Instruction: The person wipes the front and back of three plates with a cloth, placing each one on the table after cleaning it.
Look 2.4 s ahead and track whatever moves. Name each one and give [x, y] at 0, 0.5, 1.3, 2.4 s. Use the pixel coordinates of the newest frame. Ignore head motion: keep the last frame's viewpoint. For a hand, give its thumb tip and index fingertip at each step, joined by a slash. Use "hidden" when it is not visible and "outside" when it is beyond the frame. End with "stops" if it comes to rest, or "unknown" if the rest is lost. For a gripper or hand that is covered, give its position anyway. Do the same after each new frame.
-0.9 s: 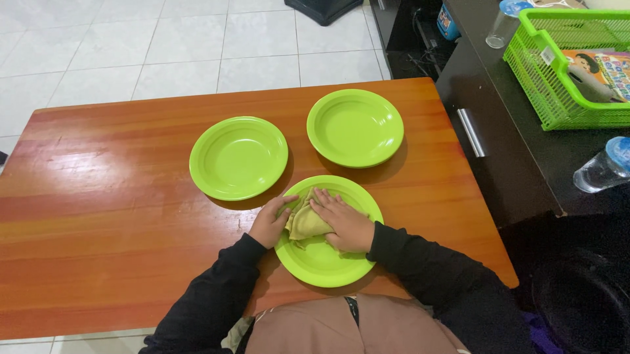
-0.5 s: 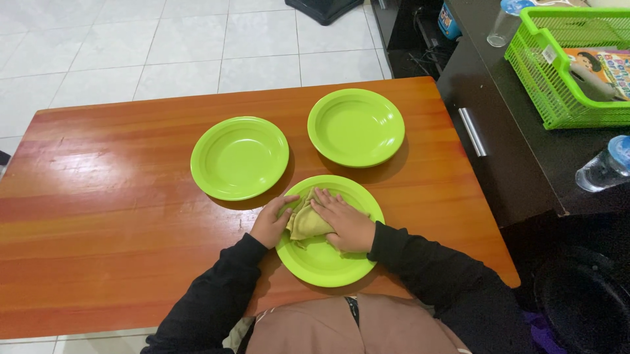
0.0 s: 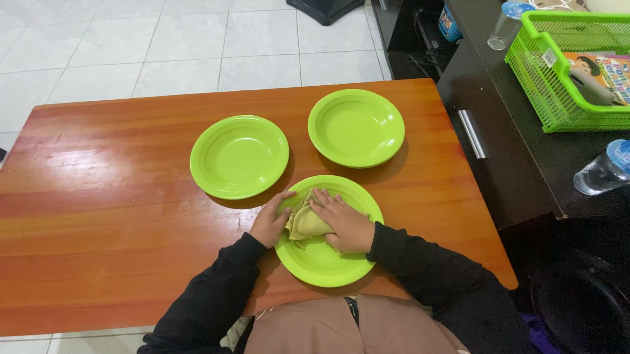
yellow-green cloth: [314, 220] [313, 233] stops
right hand: [329, 235]/[311, 199] [332, 242]/[303, 214] stops

